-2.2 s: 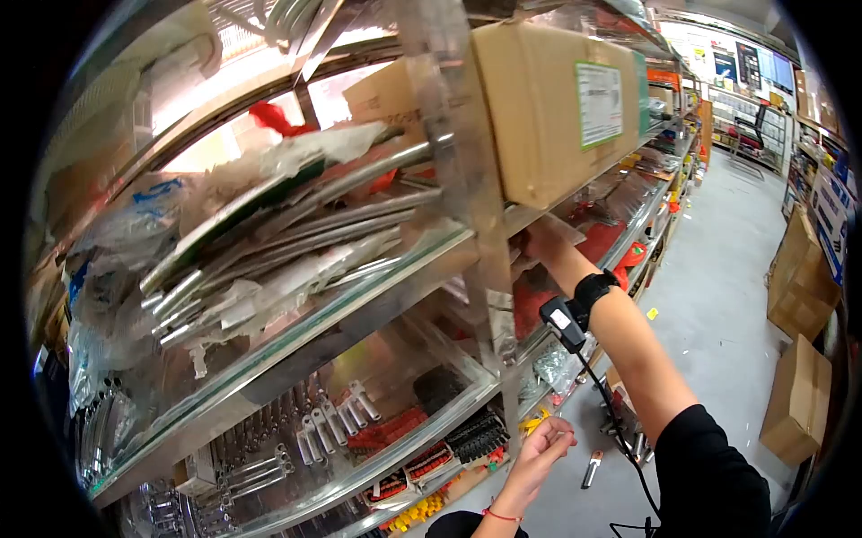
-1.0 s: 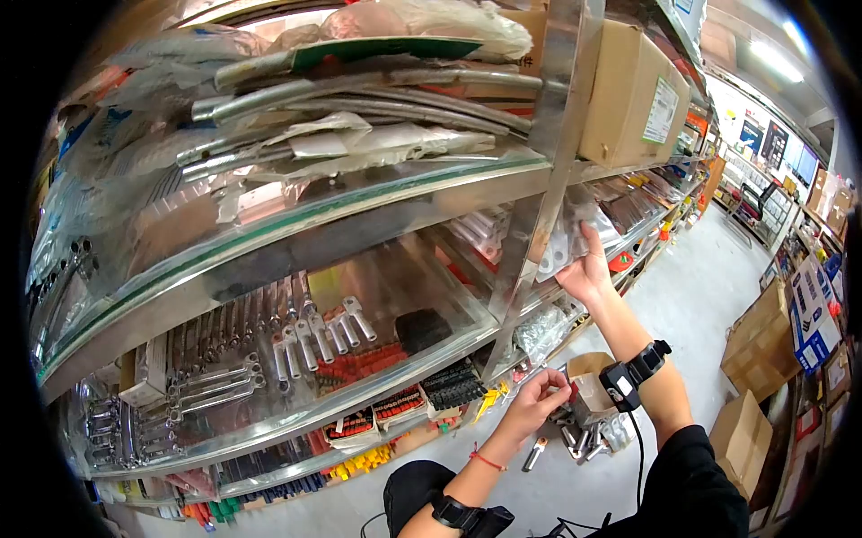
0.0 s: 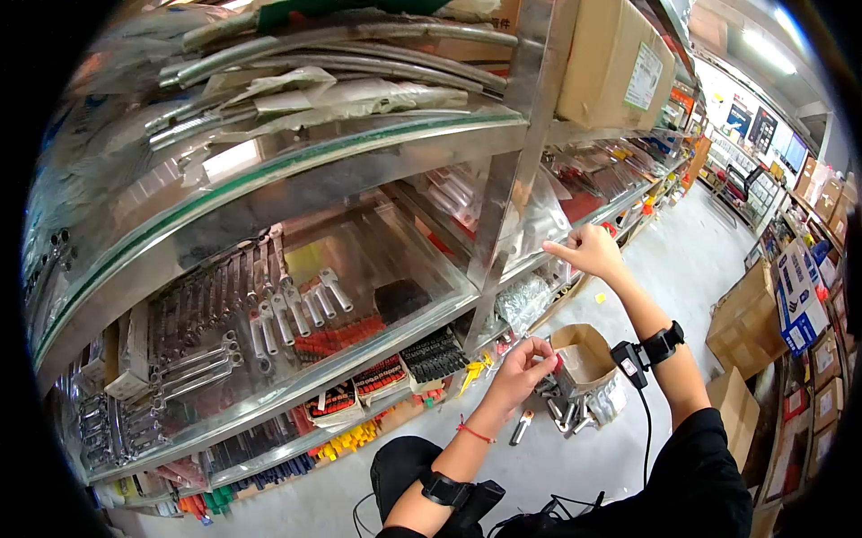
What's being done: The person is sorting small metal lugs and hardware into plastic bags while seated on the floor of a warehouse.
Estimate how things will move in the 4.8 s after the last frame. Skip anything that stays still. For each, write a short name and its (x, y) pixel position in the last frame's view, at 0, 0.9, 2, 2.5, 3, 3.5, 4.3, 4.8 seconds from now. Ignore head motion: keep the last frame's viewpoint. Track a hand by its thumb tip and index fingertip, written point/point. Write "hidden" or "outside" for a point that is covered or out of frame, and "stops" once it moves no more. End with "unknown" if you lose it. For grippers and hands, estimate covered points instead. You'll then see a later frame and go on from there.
shallow open cardboard box: (582, 358) (582, 358) (582, 358) (592, 360) (586, 369) (625, 440) (626, 483) (586, 504)
empty translucent plastic bag: (576, 363) (576, 363) (576, 363) (586, 363) (584, 367) (611, 429) (563, 434) (597, 432)
left hand: (557, 360)/(552, 357) (560, 360)/(556, 357) (575, 397)/(590, 410) (590, 423)/(590, 421) (577, 430)/(578, 427) (584, 434)/(591, 403) (557, 441)/(576, 418) (586, 445)/(591, 412)
right hand: (547, 248)/(580, 258) (530, 290)/(532, 246) (631, 453)/(635, 453) (600, 414)/(599, 385) (617, 400)/(618, 396) (644, 473)/(647, 470) (606, 517)/(608, 501) (599, 523)/(598, 512)

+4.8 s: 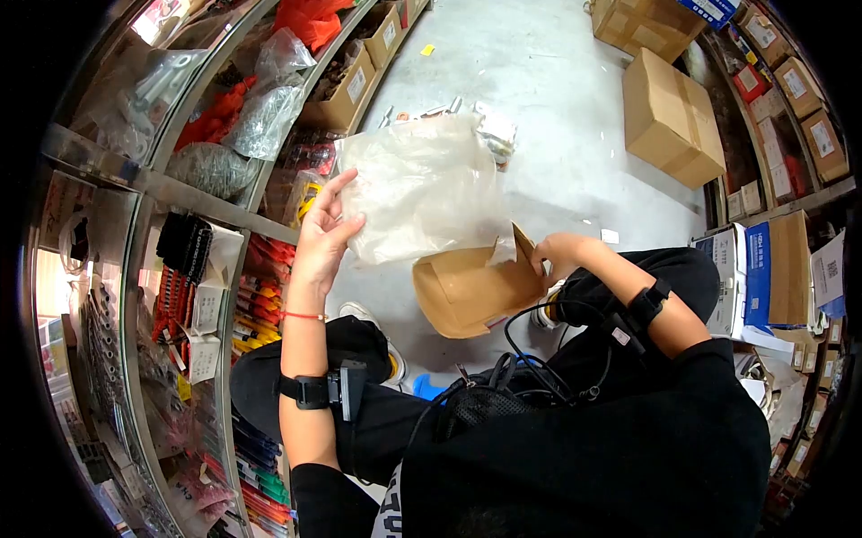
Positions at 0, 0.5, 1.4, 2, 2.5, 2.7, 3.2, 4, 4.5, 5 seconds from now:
shallow open cardboard box: (478, 285) (457, 284) stops
empty translucent plastic bag: (423, 186) (439, 193) (457, 227) (449, 232) (506, 260) (495, 255) (467, 250) (474, 237) (475, 195) (471, 192)
left hand: (368, 220)/(356, 175) (375, 223)/(371, 182) (382, 216)/(381, 218) (375, 226)/(378, 228) (395, 236)/(395, 229) (420, 234)/(421, 228) (488, 245)/(459, 247) (454, 231)/(442, 233) (471, 217)/(449, 234) (469, 215)/(457, 230)
right hand: (549, 290)/(541, 274) (514, 237)/(503, 188) (523, 197)/(519, 222) (522, 198)/(512, 221) (507, 227)/(513, 247) (504, 232)/(511, 252) (486, 233)/(486, 252) (481, 226)/(482, 237) (482, 212)/(485, 215) (476, 216)/(484, 229)

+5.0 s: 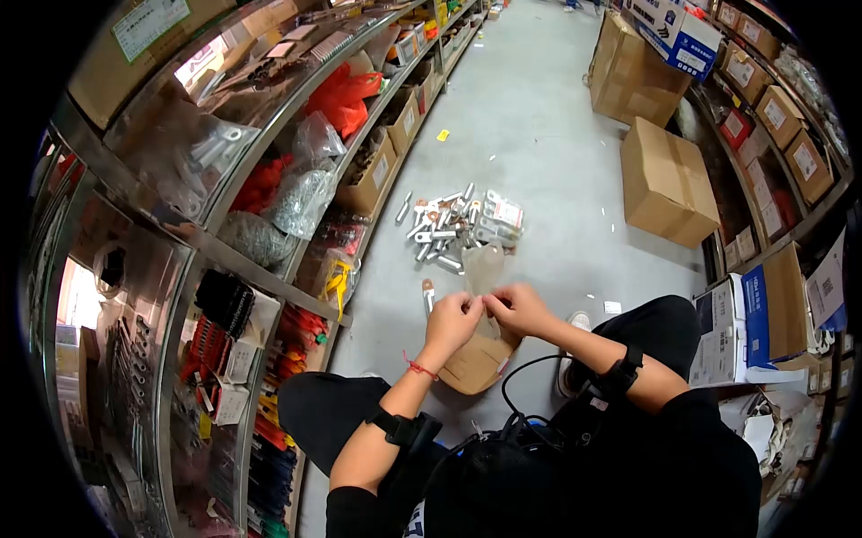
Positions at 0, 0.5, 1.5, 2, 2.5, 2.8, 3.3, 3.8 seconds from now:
empty translucent plastic bag: (482, 280) (487, 287) (483, 301) (477, 310) (467, 325) (469, 317) (481, 345) (467, 353)
left hand: (480, 299)/(471, 311) (472, 298)/(463, 311) (467, 311)/(456, 311) (450, 300)/(447, 300) (446, 286)/(436, 285) (454, 309)/(443, 302) (419, 290)/(406, 276) (406, 297)/(400, 286)
right hand: (486, 300)/(493, 310) (491, 301)/(500, 306) (506, 308)/(509, 304) (497, 300)/(497, 296) (501, 308)/(499, 295) (506, 289)/(503, 287) (499, 326)/(506, 329) (491, 328)/(498, 319)

